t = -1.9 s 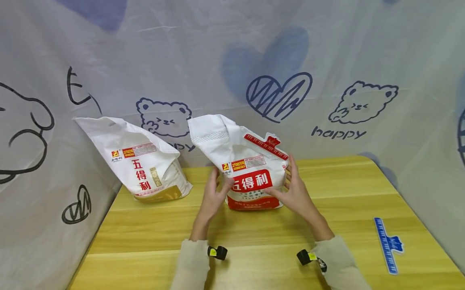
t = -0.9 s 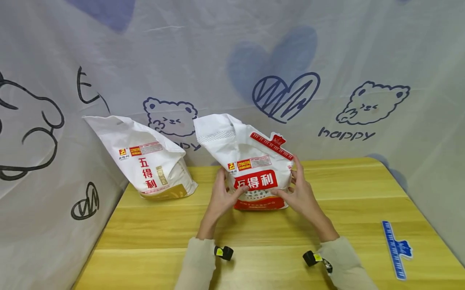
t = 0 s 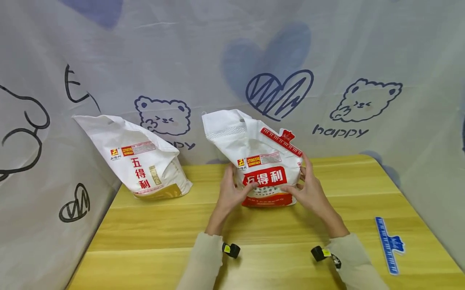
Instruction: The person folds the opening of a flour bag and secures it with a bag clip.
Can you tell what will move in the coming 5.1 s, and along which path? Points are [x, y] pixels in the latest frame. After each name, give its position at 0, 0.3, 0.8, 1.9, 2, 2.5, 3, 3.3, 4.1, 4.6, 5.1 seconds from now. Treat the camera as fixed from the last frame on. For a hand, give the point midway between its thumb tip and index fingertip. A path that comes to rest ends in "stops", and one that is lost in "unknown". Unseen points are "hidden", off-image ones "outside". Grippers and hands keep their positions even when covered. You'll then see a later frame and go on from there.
white and red flour bag with red clip: [262, 162] [272, 160] [284, 157] [312, 153] [313, 153] stops
left hand: [247, 169] [256, 166] [267, 164] [293, 159] [295, 159] [297, 159] [292, 160] [283, 164] [222, 165] [180, 169] [140, 173]
right hand: [288, 168] [297, 166] [309, 164] [337, 162] [339, 162] [342, 162] [344, 164] [340, 161] [274, 168] [245, 172] [225, 177]

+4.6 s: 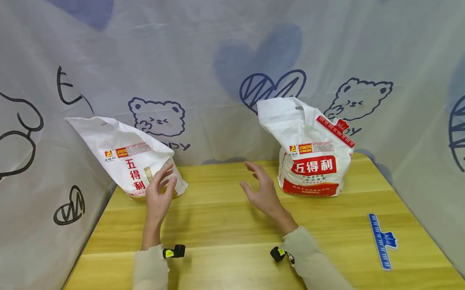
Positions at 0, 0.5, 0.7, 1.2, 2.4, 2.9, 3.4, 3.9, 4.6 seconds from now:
white and gold flour bag: [134, 160] [134, 160] [134, 160] [134, 160] [132, 161] [132, 161] [132, 163] [137, 164] [152, 167]
left hand: [175, 170] [135, 175] [126, 175] [119, 172] [134, 172] [137, 174] [138, 175] [141, 177] [155, 182]
right hand: [240, 171] [221, 177] [214, 177] [193, 178] [174, 172] [169, 173] [170, 171] [175, 172] [188, 175]

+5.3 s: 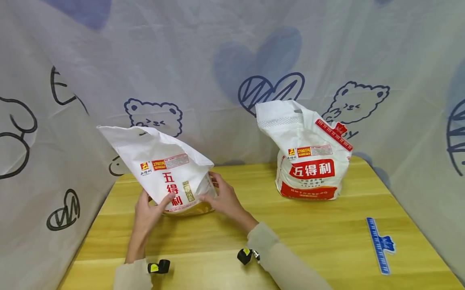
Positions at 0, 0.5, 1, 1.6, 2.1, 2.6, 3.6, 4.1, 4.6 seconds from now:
white and gold flour bag: [168, 172] [184, 172] [202, 171] [221, 170] [224, 170] stops
left hand: [169, 186] [185, 185] [201, 185] [218, 185] [220, 184] [198, 168] [215, 126] [231, 132] [224, 141]
right hand: [204, 182] [218, 183] [233, 184] [250, 183] [255, 181] [263, 163] [258, 155] [256, 157] [255, 158]

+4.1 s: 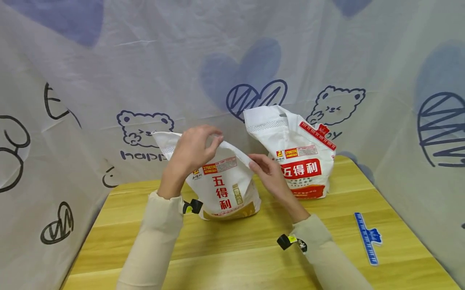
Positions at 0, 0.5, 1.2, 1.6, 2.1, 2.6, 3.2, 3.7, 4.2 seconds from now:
left hand: [221, 137] [215, 145] stops
right hand: [247, 160] [245, 161] [245, 161] [246, 160] [246, 159] [248, 162] [269, 170] [291, 186] [311, 196]

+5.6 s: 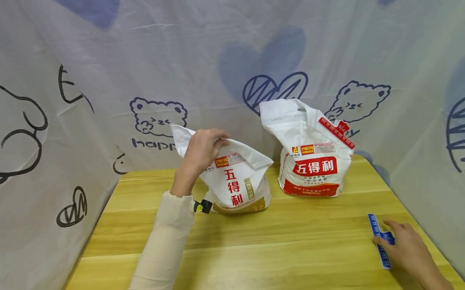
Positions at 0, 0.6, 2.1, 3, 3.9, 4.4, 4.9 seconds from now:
blue bag clip: [381, 240] [382, 241] [386, 233] [381, 219] [369, 200] [354, 197] [345, 194]
right hand: [371, 226] [373, 232] [378, 219] [375, 206] [360, 193] [348, 192] [338, 189]

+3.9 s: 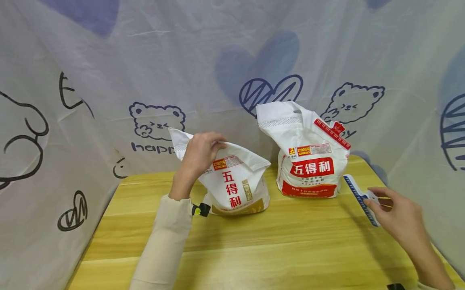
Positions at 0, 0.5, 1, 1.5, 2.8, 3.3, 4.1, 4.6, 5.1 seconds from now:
blue bag clip: [363, 199] [347, 195] [337, 192] [330, 190] [307, 174] [298, 169] [283, 159] [272, 154] [256, 150]
right hand: [357, 193] [345, 192] [335, 189] [329, 187] [308, 169] [300, 162] [284, 151] [274, 147] [259, 142]

